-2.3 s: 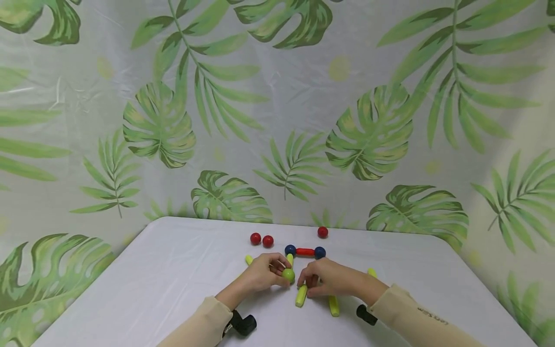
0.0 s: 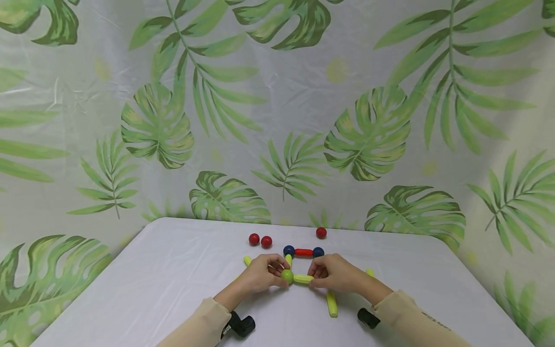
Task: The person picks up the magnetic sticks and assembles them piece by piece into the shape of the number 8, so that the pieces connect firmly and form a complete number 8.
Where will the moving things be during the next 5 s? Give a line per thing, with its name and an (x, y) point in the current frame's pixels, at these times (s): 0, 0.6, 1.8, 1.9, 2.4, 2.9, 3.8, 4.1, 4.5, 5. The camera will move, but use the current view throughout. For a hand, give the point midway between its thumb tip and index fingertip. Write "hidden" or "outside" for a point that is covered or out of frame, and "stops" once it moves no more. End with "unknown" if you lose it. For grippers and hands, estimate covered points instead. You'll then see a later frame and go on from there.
red magnetic ball: (321, 233) (321, 233) (321, 233) (321, 233) (321, 233) (320, 232) (324, 236) (327, 237) (333, 237) (342, 240)
right hand: (313, 280) (313, 280) (326, 242) (329, 239) (326, 227) (324, 228) (325, 236) (328, 237) (334, 238) (344, 241)

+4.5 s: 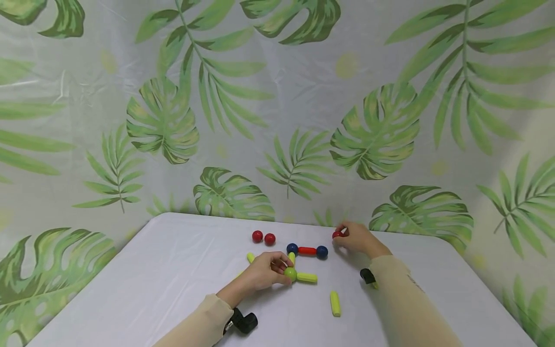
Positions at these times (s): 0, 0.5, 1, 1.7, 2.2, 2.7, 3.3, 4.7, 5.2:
red magnetic ball: (337, 236) (347, 239) (349, 246) (336, 264) (325, 277) stops
right hand: (338, 237) (348, 240) (349, 247) (336, 264) (326, 275) (325, 278) (326, 279) (337, 299) (342, 293)

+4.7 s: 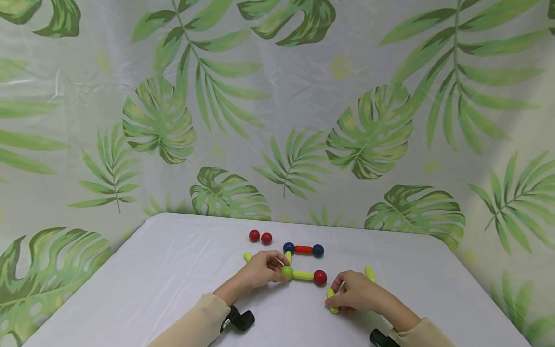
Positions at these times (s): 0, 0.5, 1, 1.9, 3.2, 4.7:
yellow-green magnetic stick: (332, 301) (335, 293) (333, 271) (318, 261) (319, 261) hidden
left hand: (291, 271) (292, 271) (292, 271) (292, 271) (293, 272) (279, 255)
right hand: (333, 296) (337, 290) (335, 268) (322, 259) (323, 262) (304, 263)

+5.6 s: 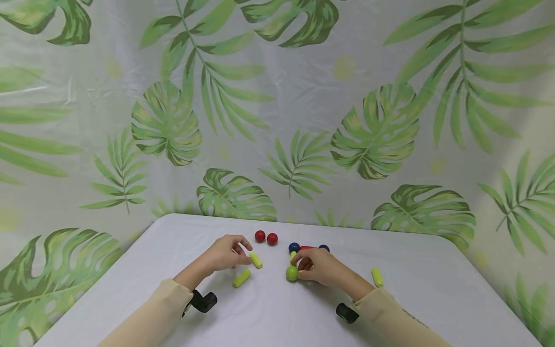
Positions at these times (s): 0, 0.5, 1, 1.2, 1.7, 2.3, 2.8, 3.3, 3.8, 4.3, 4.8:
yellow-green magnetic stick: (241, 278) (241, 278) (243, 278) (243, 278) (245, 279) (266, 293) (285, 295) (290, 292) stops
left hand: (256, 255) (248, 272) (247, 279) (247, 278) (249, 279) (270, 293) (290, 297) (295, 292) stops

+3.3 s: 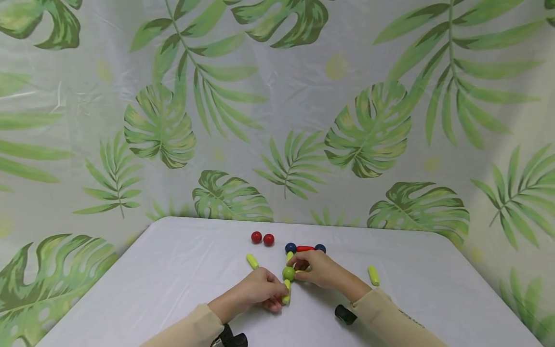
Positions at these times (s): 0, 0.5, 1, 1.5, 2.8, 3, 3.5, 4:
left hand: (291, 292) (293, 290) (293, 290) (293, 290) (273, 243) (274, 238) stops

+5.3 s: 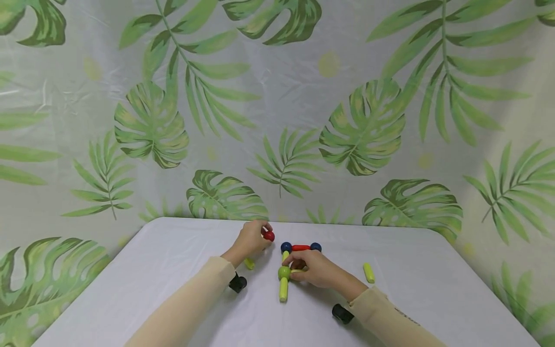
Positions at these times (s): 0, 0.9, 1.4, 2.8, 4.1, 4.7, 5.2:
red magnetic ball: (269, 236) (270, 249) (268, 270) (276, 308) stops
left hand: (276, 237) (276, 249) (274, 270) (280, 307) stops
right hand: (290, 271) (290, 271) (290, 271) (287, 272) (287, 272) (278, 259) (260, 250)

